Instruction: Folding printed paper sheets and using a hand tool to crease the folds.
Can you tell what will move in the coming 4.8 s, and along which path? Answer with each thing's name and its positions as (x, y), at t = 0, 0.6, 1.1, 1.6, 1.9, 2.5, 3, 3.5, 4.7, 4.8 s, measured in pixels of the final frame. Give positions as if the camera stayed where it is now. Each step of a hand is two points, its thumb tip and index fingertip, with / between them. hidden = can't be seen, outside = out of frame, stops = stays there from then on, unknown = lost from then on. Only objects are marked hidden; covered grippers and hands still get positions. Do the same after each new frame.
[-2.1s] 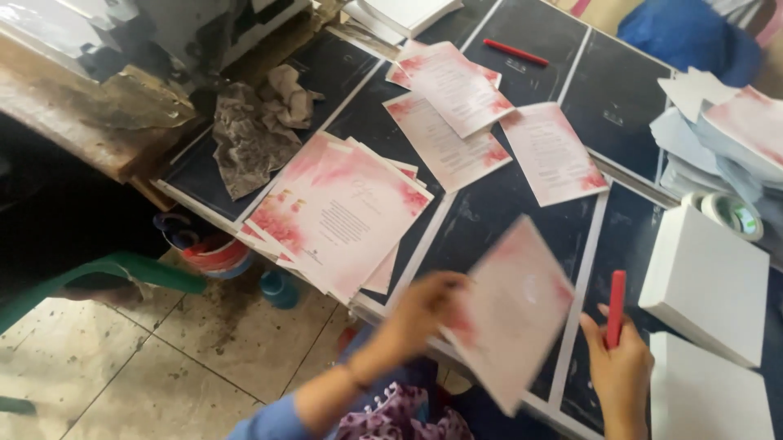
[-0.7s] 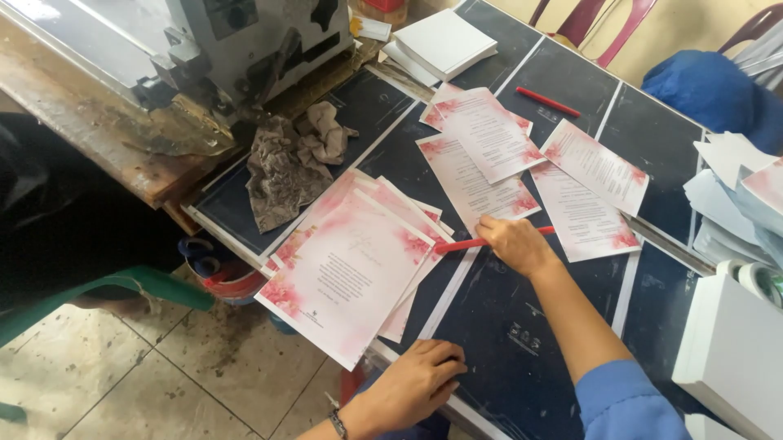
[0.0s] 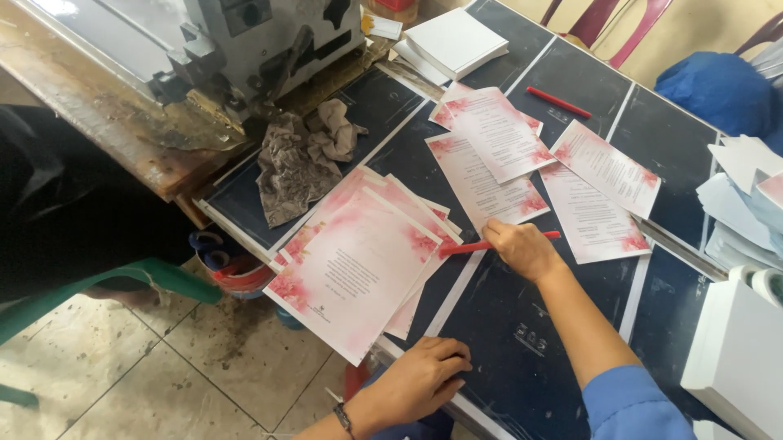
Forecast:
red creasing stick: (492, 244) (489, 248) (493, 246) (483, 262) (504, 396) outside outside outside outside outside
pink floral folded card: (488, 185) (489, 186) (490, 189) (498, 239) (571, 401) (594, 429) outside outside (585, 404) (592, 407)
blank white insert sheet: hidden hidden hidden hidden hidden hidden outside outside (600, 417) (597, 417)
left hand: (461, 384)/(468, 372) (461, 384)/(468, 373) (463, 386)/(468, 378) (452, 357)/(455, 319) (481, 413)/(486, 389) (430, 385)/(450, 361) outside outside/(577, 438) outside/(543, 424) outside/(542, 433)
right hand: (497, 234)/(489, 235) (496, 235)/(488, 238) (500, 241)/(489, 237) (491, 284)/(501, 288) (504, 418)/(504, 419) outside outside outside outside outside

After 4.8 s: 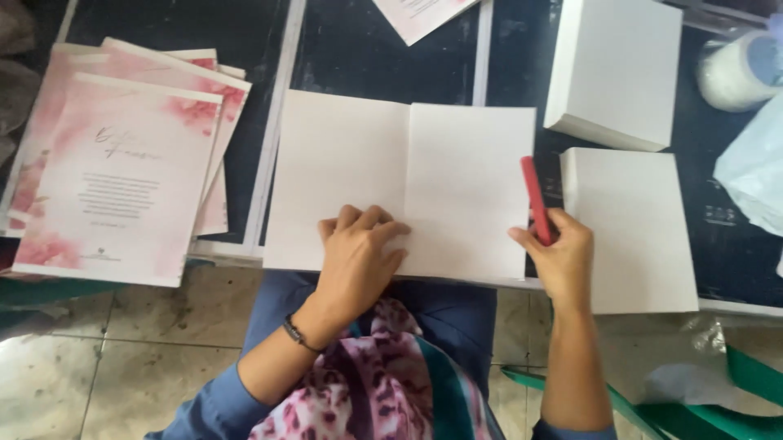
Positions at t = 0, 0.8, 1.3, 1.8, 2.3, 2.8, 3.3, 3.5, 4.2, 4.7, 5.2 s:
red creasing stick: (537, 203) (552, 229) (504, 233) (427, 236) (354, 239) (397, 240) (512, 96) (466, 17) (373, 100) (346, 244) (515, 238)
pink floral folded card: (385, 187) (392, 215) (430, 196) (433, 191) (425, 202) (427, 196) (372, 184) (197, 147) (105, 152) stops
pink floral folded card: (422, 15) (422, 15) (422, 15) (422, 15) (422, 15) (422, 15) (422, 15) (422, 15) (391, 53) (390, 189) (396, 173)
blank white insert sheet: (467, 192) (475, 223) hidden hidden hidden hidden hidden hidden hidden hidden hidden
left hand: (398, 257)/(403, 234) (325, 296)/(343, 281) (430, 257)/(430, 209) (432, 330)/(451, 310) (397, 325)/(406, 316) (345, 248)/(339, 212) (271, 217)/(277, 166) (42, 179)/(44, 149) (272, 197)/(261, 164) (326, 256)/(321, 235) (245, 242)/(260, 223)
right hand: (509, 230)/(530, 220) (518, 259)/(540, 232) (473, 271)/(496, 235) (440, 259)/(413, 243) (388, 234)/(379, 226) (438, 260)/(413, 234) (488, 123)/(519, 91) (480, 38)/(476, 33) (400, 118)/(400, 123) (358, 259)/(351, 244) (502, 269)/(517, 252)

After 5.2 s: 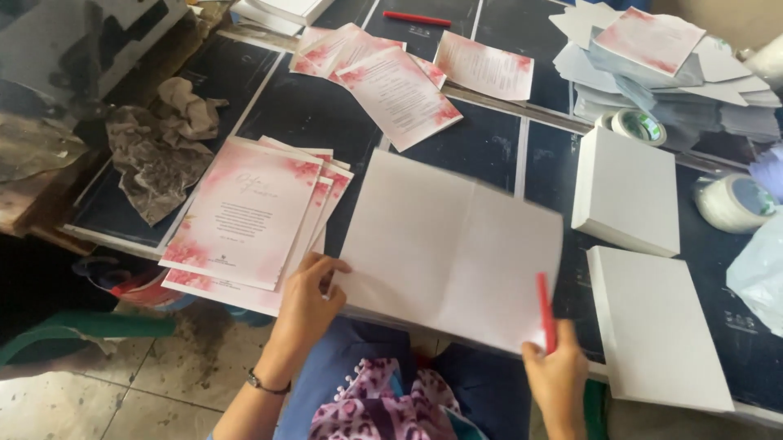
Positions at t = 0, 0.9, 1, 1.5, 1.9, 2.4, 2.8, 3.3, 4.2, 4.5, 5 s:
red creasing stick: (547, 315) (737, 410) (690, 400) (574, 314) (566, 315) (550, 289) (549, 290) (556, 303) (465, 197) (412, 295) (476, 291)
pink floral folded card: (450, 251) (445, 265) (440, 265) (415, 249) (418, 253) (423, 262) (425, 267) (484, 271) (472, 270) stops
blank white insert sheet: hidden (683, 306) (648, 293) (507, 272) (501, 275) (489, 280) (493, 284) hidden hidden hidden hidden
left hand: (335, 287)/(349, 274) (377, 291)/(382, 269) (403, 295)/(409, 278) (433, 311)/(435, 297) (432, 313)/(433, 301) (428, 320)/(434, 302) (421, 369)/(430, 348) (466, 304)/(471, 285) (465, 395)/(502, 353) (463, 403)/(488, 366) (421, 305)/(415, 271)
right hand: (535, 343)/(548, 329) (706, 351)/(739, 343) (686, 351)/(696, 361) (537, 311)/(556, 292) (531, 312)/(548, 298) (520, 316)/(542, 310) (527, 320)/(550, 305) (530, 304)/(532, 314) (484, 222)/(481, 224) (443, 283)/(464, 293) (505, 323)/(488, 307)

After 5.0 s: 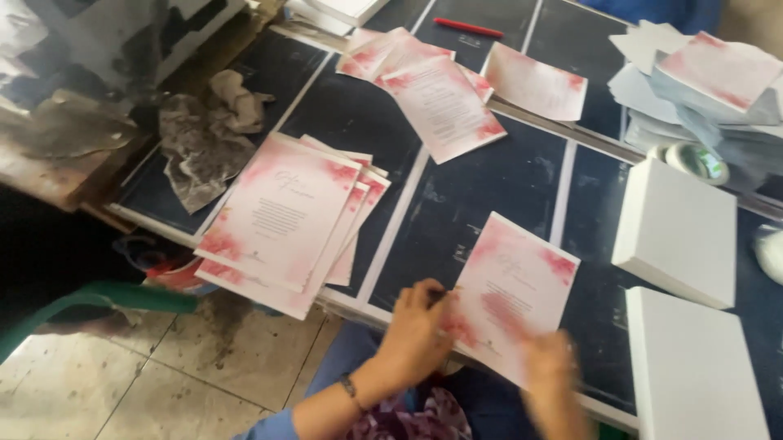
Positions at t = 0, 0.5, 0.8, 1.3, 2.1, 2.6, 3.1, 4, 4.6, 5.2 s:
red creasing stick: (508, 318) (549, 219) (464, 146) (413, 205) (728, 415) outside (631, 381) (599, 345) (566, 315) (582, 317)
pink floral folded card: (510, 298) (421, 257) (286, 220) (278, 217) stops
pink floral folded card: (444, 108) (444, 108) (442, 106) (450, 180) (471, 292) (479, 291) (452, 275) (461, 289) (485, 276) (511, 293)
blank white insert sheet: hidden hidden hidden hidden (699, 380) (748, 379) (552, 313) (524, 317) (515, 300) hidden
left hand: (453, 328)/(450, 291) (352, 260)/(360, 234) (226, 232)/(199, 195) (369, 258)/(358, 222) (370, 304)/(384, 282) (400, 298)/(406, 279) (469, 342)/(475, 324) (455, 350)/(470, 344) (439, 298)/(452, 287) (507, 439)/(544, 394)
right hand: (536, 356)/(519, 336) (538, 232)/(550, 218) (480, 162)/(477, 148) (429, 221)/(437, 224) (672, 419)/(702, 428) (755, 425)/outside (584, 368)/(606, 356) (555, 364)/(578, 360) (551, 337)/(567, 346) (585, 347)/(579, 324)

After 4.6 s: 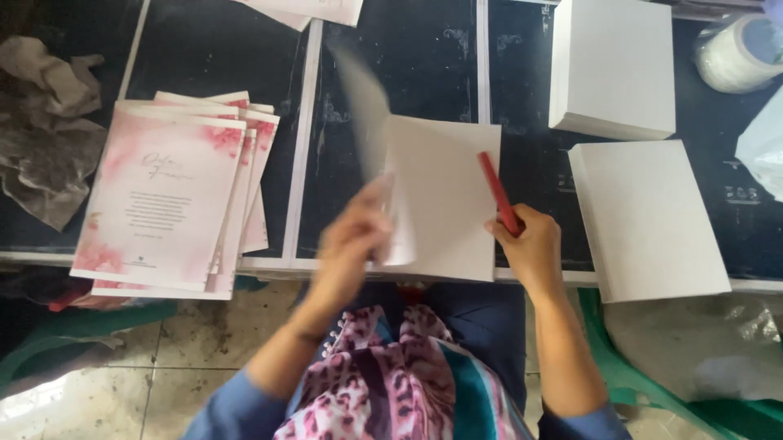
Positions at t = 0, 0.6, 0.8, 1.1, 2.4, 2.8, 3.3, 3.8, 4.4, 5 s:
red creasing stick: (499, 196) (510, 192) (371, 229) (392, 136) (306, 28) outside outside (326, 50) (483, 173) (462, 158)
pink floral folded card: (410, 183) (438, 193) (439, 195) (432, 194) (167, 185) (141, 187) stops
bunch of pink floral cards: (306, 11) (306, 11) (306, 11) (306, 11) (306, 11) outside outside outside (469, 67) (471, 55)
left hand: (355, 224)/(369, 208) (463, 334)/(486, 282) (456, 320)/(478, 290) (416, 303)/(432, 276) (104, 225)/(52, 200) (194, 210)/(181, 189) (180, 205)/(177, 190) (201, 213)/(189, 186) (431, 119)/(443, 114) (428, 80)/(436, 80)
right hand: (490, 223)/(508, 227) (519, 223)/(509, 200) (427, 222)/(407, 204) (432, 155)/(431, 163) (309, 64)/(326, 46) outside outside unknown

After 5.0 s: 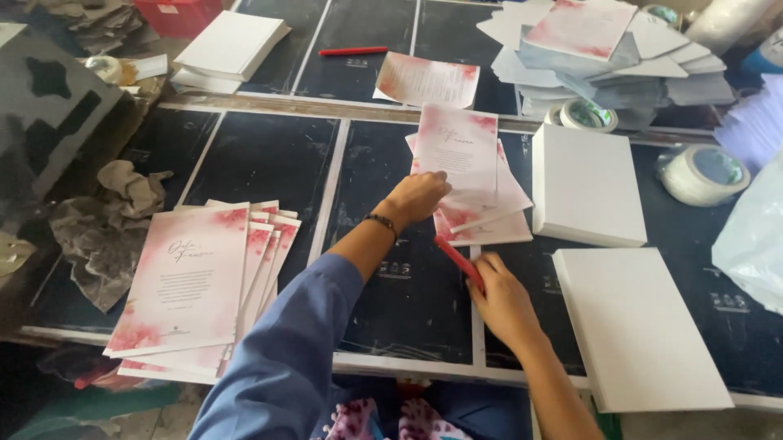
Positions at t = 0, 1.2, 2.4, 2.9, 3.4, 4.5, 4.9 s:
red creasing stick: (461, 264) (520, 338) (525, 372) (532, 372) (541, 376) (712, 322) (749, 329)
pink floral folded card: (456, 155) (466, 271) (444, 289) (445, 289) (456, 302) (405, 307) (407, 309)
blank white insert sheet: hidden hidden hidden hidden hidden (632, 330) (653, 323)
left hand: (433, 196)/(440, 196) (476, 329)/(461, 333) (468, 391)/(455, 366) (464, 394)/(459, 368) (467, 393)/(465, 371) (304, 375)/(312, 347) (323, 350)/(319, 330)
right hand: (469, 284)/(470, 270) (484, 328)/(490, 330) (487, 367)/(477, 375) (489, 370)/(483, 370) (493, 380)/(493, 370) (657, 347)/(704, 361) (699, 353)/(755, 369)

